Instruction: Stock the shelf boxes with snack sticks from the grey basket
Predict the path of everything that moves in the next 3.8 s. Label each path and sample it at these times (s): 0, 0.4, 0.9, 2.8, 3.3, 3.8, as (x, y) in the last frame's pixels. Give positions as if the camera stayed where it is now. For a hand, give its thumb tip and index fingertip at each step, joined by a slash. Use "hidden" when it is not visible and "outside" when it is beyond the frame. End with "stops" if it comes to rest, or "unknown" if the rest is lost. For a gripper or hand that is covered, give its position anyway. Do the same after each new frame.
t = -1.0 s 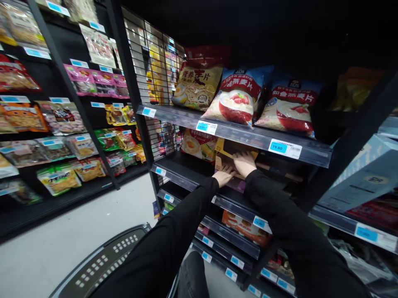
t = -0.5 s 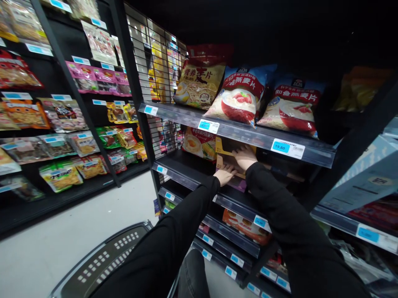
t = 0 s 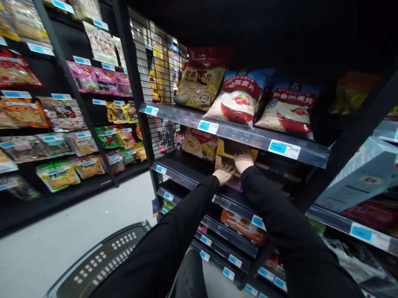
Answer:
left hand: (232, 176)/(234, 171) (229, 173)/(231, 170) (222, 183)/(224, 174) outside outside outside
right hand: (236, 158)/(236, 157) (235, 159)/(235, 156) (228, 173)/(227, 166) unknown

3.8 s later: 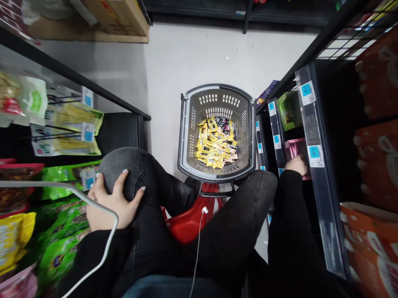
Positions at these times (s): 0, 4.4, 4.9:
pink cardboard display box: (297, 155) hidden outside
left hand: (144, 187)/(124, 171) outside outside

